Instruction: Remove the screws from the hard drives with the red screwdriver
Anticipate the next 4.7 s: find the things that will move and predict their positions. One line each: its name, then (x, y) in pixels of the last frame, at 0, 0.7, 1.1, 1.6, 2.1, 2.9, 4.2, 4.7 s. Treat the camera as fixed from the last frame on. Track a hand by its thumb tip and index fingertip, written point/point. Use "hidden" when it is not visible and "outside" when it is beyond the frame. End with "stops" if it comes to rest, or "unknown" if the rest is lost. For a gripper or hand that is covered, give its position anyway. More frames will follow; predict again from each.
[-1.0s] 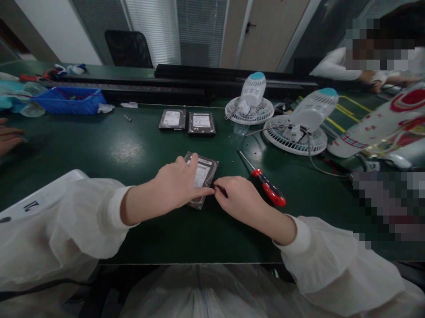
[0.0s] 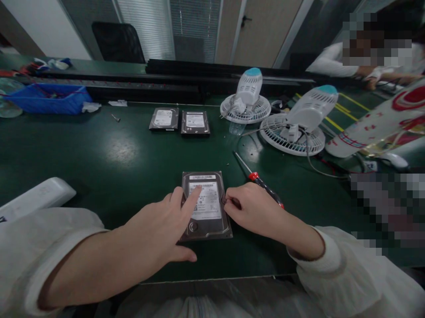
red and black screwdriver: (259, 181) (259, 181) (258, 183) (267, 169) (290, 125) hidden (237, 127) (243, 132)
left hand: (184, 247)/(195, 191) (225, 259)/(213, 207) (229, 245)/(222, 192) (227, 242)/(221, 196) (226, 241)/(222, 197) (242, 256)/(224, 199) (240, 247)/(224, 202) (239, 248)/(224, 202)
right hand: (225, 200)/(234, 209) (249, 187)/(265, 174) (249, 197)/(263, 185) (268, 176)/(280, 173) (294, 122)/(314, 112) unknown

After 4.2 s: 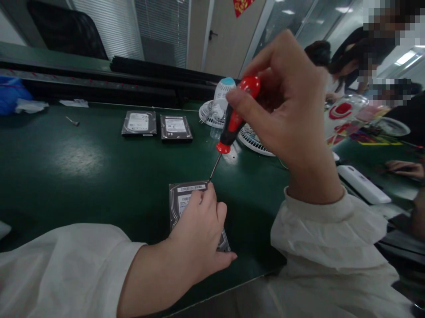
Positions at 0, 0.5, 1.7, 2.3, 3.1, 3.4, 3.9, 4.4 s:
red and black screwdriver: (230, 133) (235, 138) stops
right hand: (227, 105)/(242, 88) (237, 102)/(246, 108) (239, 109)/(244, 111) (241, 109)/(242, 108) (243, 118)/(236, 103) (247, 118)/(237, 103) (243, 120)/(236, 102) (238, 113)/(238, 102)

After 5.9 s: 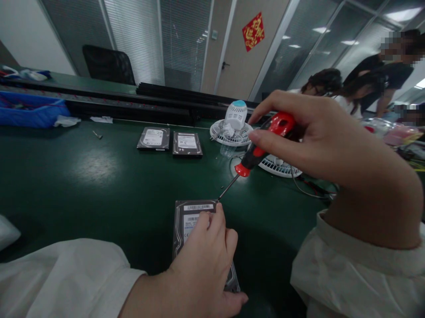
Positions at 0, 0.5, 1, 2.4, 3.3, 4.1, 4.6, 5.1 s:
red and black screwdriver: (250, 159) (251, 159) (253, 161) (256, 157) (259, 159) stops
left hand: (251, 297)/(225, 233) (250, 296)/(225, 234) (249, 293)/(224, 233) (245, 294)/(220, 236) (242, 292)/(220, 235) stops
right hand: (249, 139)/(249, 128) (254, 140)/(246, 124) (257, 137)/(251, 128) (261, 142)/(256, 131) (262, 137)/(258, 131) (262, 135)/(262, 136) (261, 132)/(262, 134) (264, 142)/(257, 131)

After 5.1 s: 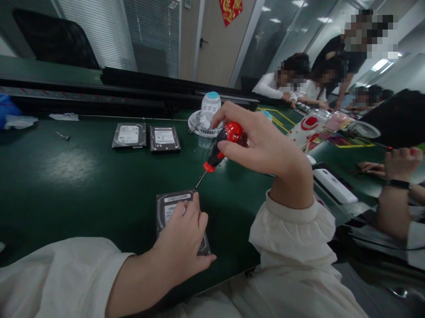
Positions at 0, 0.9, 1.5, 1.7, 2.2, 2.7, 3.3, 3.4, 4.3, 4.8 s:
right hand: (217, 144)/(214, 133) (215, 140)/(221, 137) (216, 142)/(220, 138) (217, 143)/(215, 136) (219, 144)/(216, 131) (215, 143)/(216, 132) (214, 140)/(218, 130) (217, 141)/(220, 131) (212, 143)/(221, 134) (221, 139)/(224, 135)

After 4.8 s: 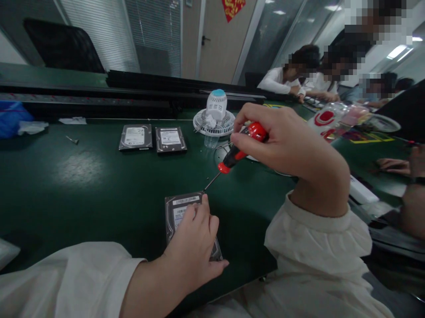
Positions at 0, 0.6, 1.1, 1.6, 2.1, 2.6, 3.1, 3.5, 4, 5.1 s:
right hand: (233, 139)/(235, 135) (227, 144)/(232, 133) (225, 141)/(231, 136) (229, 141)/(228, 134) (228, 144)/(227, 127) (229, 147)/(229, 135) (230, 146)/(224, 130) (229, 144)/(229, 126) (235, 147)/(230, 127) (227, 140)/(231, 138)

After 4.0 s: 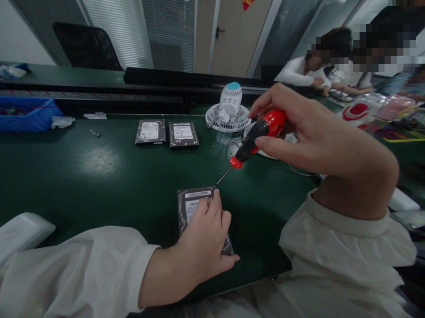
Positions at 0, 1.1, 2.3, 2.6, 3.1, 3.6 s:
right hand: (254, 140)/(248, 119) (246, 133)/(249, 131) (247, 137)/(242, 116) (248, 139)/(241, 118) (245, 134)/(252, 133) (254, 130)/(246, 120)

